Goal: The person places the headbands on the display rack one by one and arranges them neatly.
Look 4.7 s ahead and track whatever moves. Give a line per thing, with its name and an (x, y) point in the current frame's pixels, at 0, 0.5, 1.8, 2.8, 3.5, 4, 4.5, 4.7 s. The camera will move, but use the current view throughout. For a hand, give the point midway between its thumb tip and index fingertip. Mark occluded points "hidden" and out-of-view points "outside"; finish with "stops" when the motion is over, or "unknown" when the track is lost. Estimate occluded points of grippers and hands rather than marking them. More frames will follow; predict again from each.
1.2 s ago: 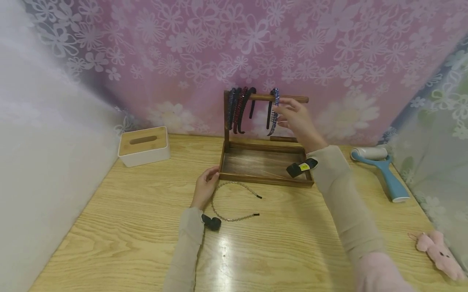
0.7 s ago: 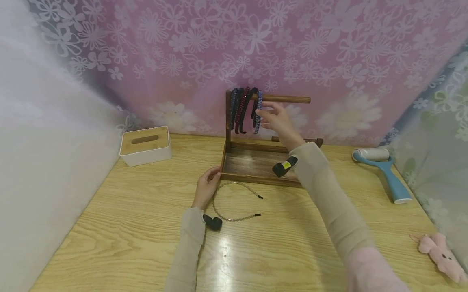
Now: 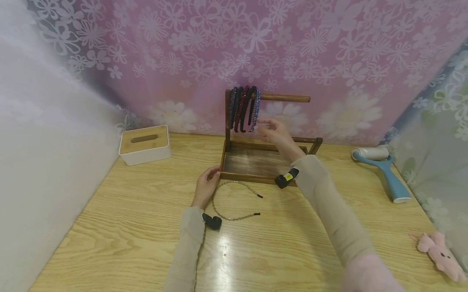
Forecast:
thin gold headband: (214, 200) (214, 200) (219, 203) (254, 210) (296, 193) (320, 175) (333, 158) (337, 151)
right hand: (261, 124) (259, 157) (235, 220) (276, 233) (301, 205) (325, 185) (337, 164) (338, 155)

